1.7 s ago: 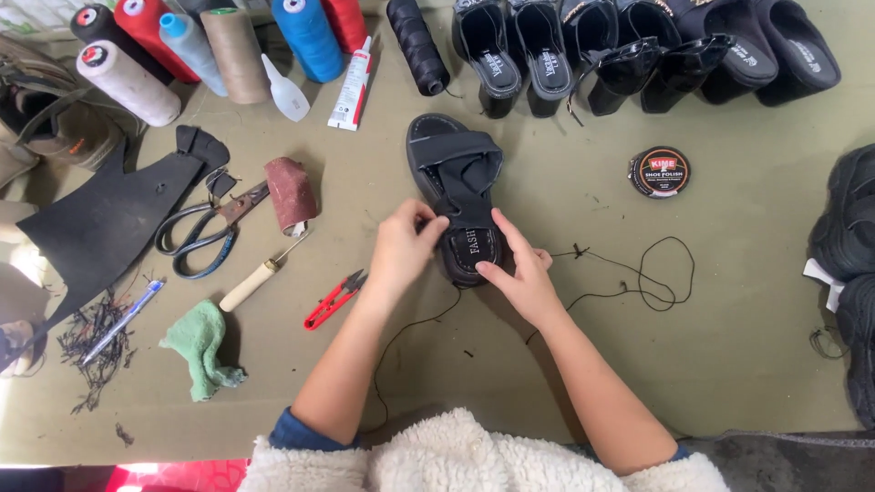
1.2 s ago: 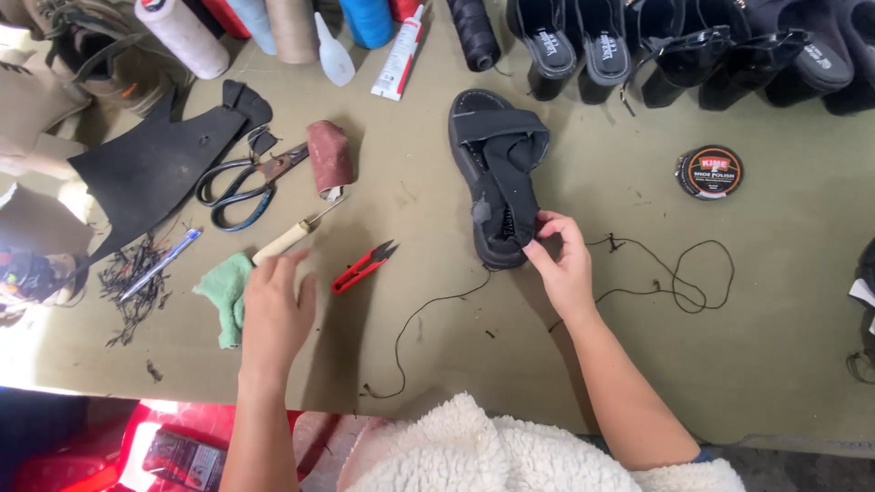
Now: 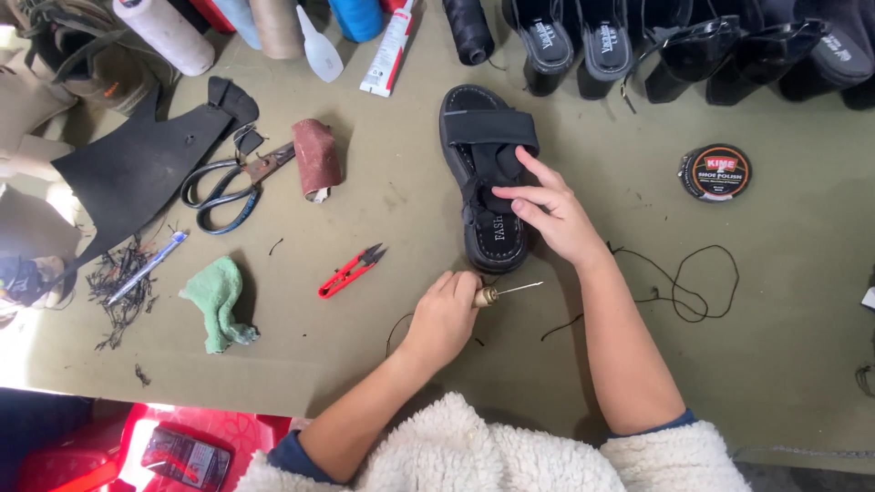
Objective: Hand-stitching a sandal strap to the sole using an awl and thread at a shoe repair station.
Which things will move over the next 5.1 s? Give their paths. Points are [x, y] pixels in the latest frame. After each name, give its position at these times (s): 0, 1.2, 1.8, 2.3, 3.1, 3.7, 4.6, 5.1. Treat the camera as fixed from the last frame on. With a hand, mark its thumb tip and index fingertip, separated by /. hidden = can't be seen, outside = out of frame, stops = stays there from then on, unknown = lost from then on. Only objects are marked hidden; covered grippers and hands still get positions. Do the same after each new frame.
black sandal: [488, 178] [469, 184] [470, 183] [472, 184] [476, 176] [481, 174] [477, 200] [476, 206]
wooden-handled awl: [485, 295] [457, 249] [458, 244] [465, 244] [483, 238] [478, 240] [490, 297] [495, 301]
left hand: [476, 294]/[470, 291] [452, 259]/[426, 259] [454, 254]/[429, 255] [462, 251]/[438, 250] [474, 240]/[450, 244] [479, 253]/[458, 257] [482, 303]/[489, 314] [489, 308]/[492, 316]
right hand: [514, 205]/[499, 190] [500, 225]/[491, 218] [500, 224]/[490, 218] [499, 227]/[490, 218] [496, 231]/[489, 212] [588, 178]/[563, 165] [512, 272]/[539, 213] [519, 279]/[536, 217]

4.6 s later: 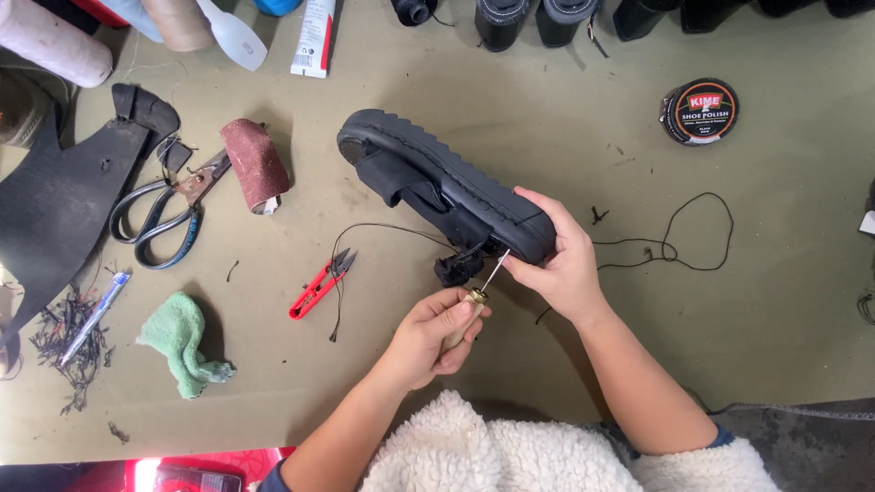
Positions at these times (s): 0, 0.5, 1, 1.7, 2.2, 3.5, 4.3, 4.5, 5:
wooden-handled awl: [476, 297] [482, 300] [483, 290] [485, 284] [489, 283] [493, 279] [491, 278] [492, 278] [500, 274]
left hand: [469, 303]/[478, 312] [477, 306]/[482, 313] [479, 299]/[487, 299] [487, 293]/[491, 287] [488, 292]/[494, 293] [505, 295]/[496, 273] [495, 287]/[496, 274] [496, 289]/[497, 277] [506, 284]/[503, 274]
right hand: [496, 263]/[516, 194] [504, 271]/[513, 200] [506, 269]/[519, 202] [507, 267]/[518, 197] [510, 267]/[518, 197] [512, 261]/[526, 195] [513, 271]/[523, 206] [513, 270]/[523, 204] [519, 264]/[529, 198]

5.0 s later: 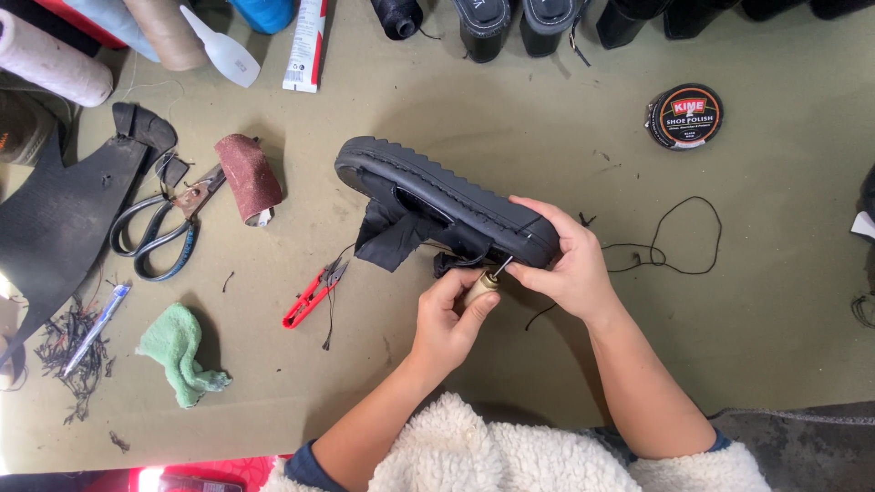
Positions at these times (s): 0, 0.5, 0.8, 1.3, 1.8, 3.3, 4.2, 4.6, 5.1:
black sandal: [444, 206] [445, 205] [446, 204] [445, 203] [444, 199] [433, 190] stops
wooden-handled awl: [487, 283] [488, 281] [490, 278] [490, 276] [490, 271] [475, 270] stops
long black thread: [652, 250] [652, 250] [652, 250] [652, 250] [652, 250] [647, 167] [642, 224] [653, 232] [657, 235]
left hand: [493, 292]/[490, 283] [491, 291]/[494, 285] [496, 289]/[496, 281] [499, 289]/[495, 279] [499, 282]/[495, 275] [482, 283]/[477, 271] stops
right hand: [506, 272]/[514, 208] [507, 272]/[513, 206] [508, 271]/[517, 204] [507, 272]/[516, 205] [509, 272]/[515, 202] [732, 25]/[716, 39] [540, 227]/[537, 221] [541, 234]/[551, 218] [542, 231]/[555, 215]

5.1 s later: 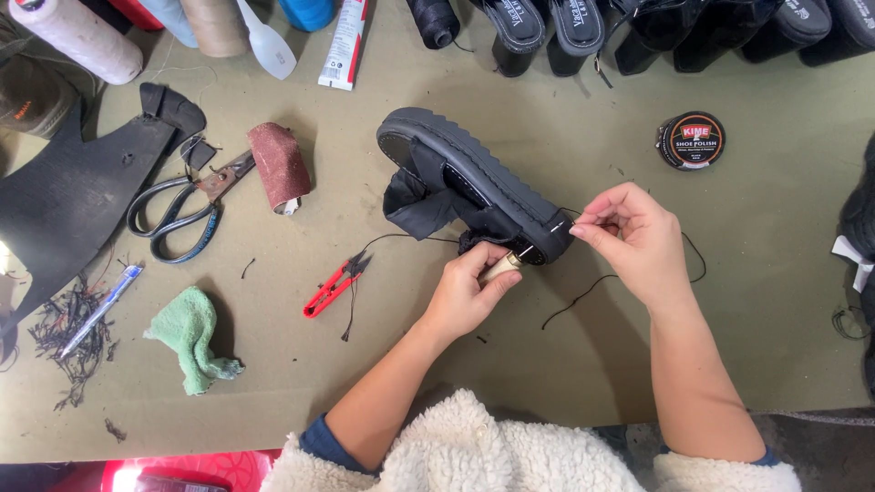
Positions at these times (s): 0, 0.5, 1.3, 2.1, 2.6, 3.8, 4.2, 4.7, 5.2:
black sandal: [472, 187] [471, 187] [472, 184] [472, 175] [474, 177] [451, 169] stops
wooden-handled awl: [507, 264] [508, 263] [510, 259] [515, 253] [512, 257] [496, 247] [493, 253] [489, 263] [487, 269]
long black thread: [682, 236] [678, 232] [651, 238] [664, 247] stops
left hand: [517, 275]/[508, 263] [517, 275]/[510, 263] [520, 273]/[513, 261] [523, 269]/[508, 249] [518, 272]/[509, 259] [502, 267]/[486, 244] [500, 268]/[492, 259] [496, 280]/[480, 264] [493, 284]/[487, 280]
right hand: [575, 228]/[589, 214] [571, 233]/[580, 214] [546, 267]/[580, 214] [539, 236]/[565, 214] [540, 235]/[566, 213] [524, 218]/[548, 199] [523, 215]/[548, 194] [521, 216]/[544, 198] [519, 221]/[543, 201]

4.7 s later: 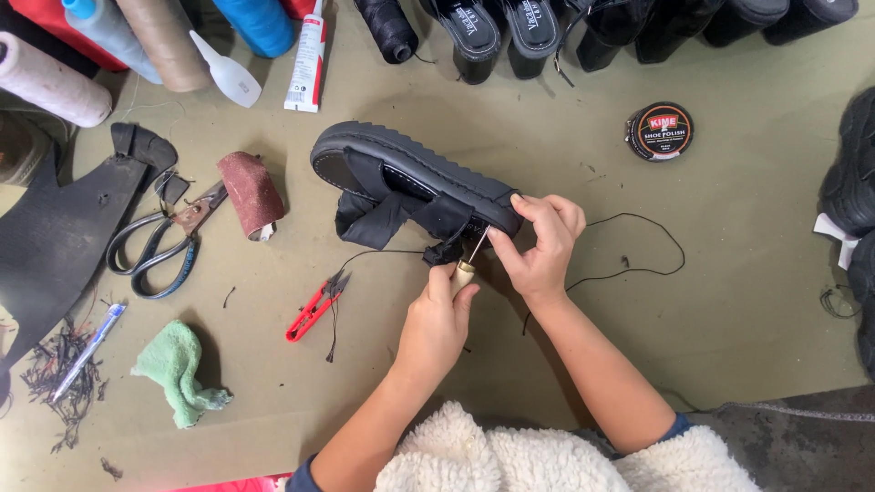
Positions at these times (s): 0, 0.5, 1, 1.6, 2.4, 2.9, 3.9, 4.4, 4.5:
black sandal: [414, 184] [414, 185] [440, 174] [440, 178] [438, 178] [439, 180] [459, 200] [440, 198] [441, 199]
wooden-handled awl: [463, 273] [461, 279] [450, 300] [461, 282] [466, 276] [471, 277] [442, 162] [469, 155] [470, 153]
left hand: [471, 290]/[455, 275] [467, 294]/[463, 290] [454, 312]/[452, 313] [467, 294]/[459, 292] [468, 285]/[464, 281] [472, 285]/[471, 282] [448, 174]/[445, 119] [470, 171]/[459, 165] [471, 171]/[460, 165]
right hand: [489, 224]/[510, 204] [487, 230]/[509, 208] [513, 215]/[535, 192] [508, 221]/[535, 200] [509, 221]/[535, 199] [509, 224]/[536, 200] [532, 222]/[534, 206] [526, 225]/[533, 221] [534, 220]/[537, 224]

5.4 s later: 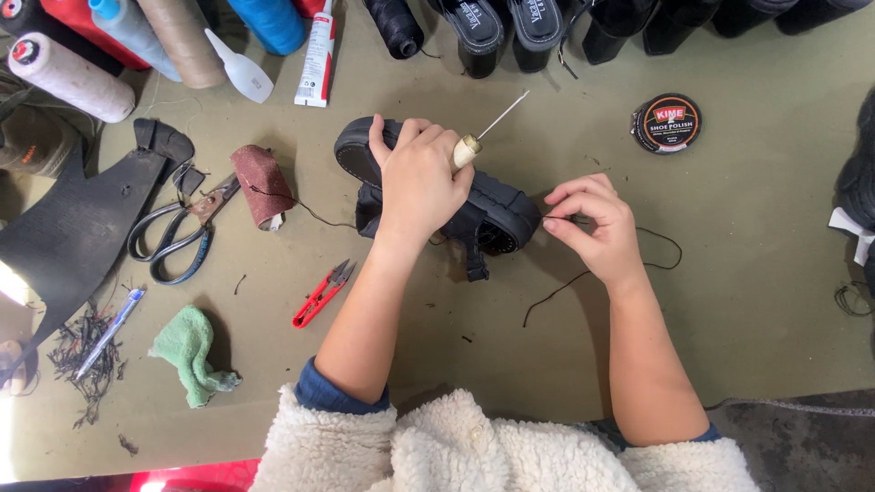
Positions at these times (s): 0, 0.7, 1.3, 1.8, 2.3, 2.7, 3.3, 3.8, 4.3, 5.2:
wooden-handled awl: [468, 149] [468, 146] [470, 143] [490, 153] stops
long black thread: [645, 243] [645, 252] [639, 249] [580, 214] [565, 195] [568, 195] [551, 190] [550, 189] [572, 175] [585, 200]
left hand: [469, 162]/[460, 156] [466, 161]/[459, 156] [467, 157]/[459, 153] [484, 165]/[477, 160] stops
right hand: [540, 222]/[546, 220] [513, 223]/[536, 235] [553, 200]/[551, 225] [593, 176]/[586, 205] [585, 136]/[578, 167] [600, 140]/[584, 169] [555, 129]/[557, 162] [557, 127]/[557, 159] [616, 127]/[594, 157] [592, 193]/[596, 195]

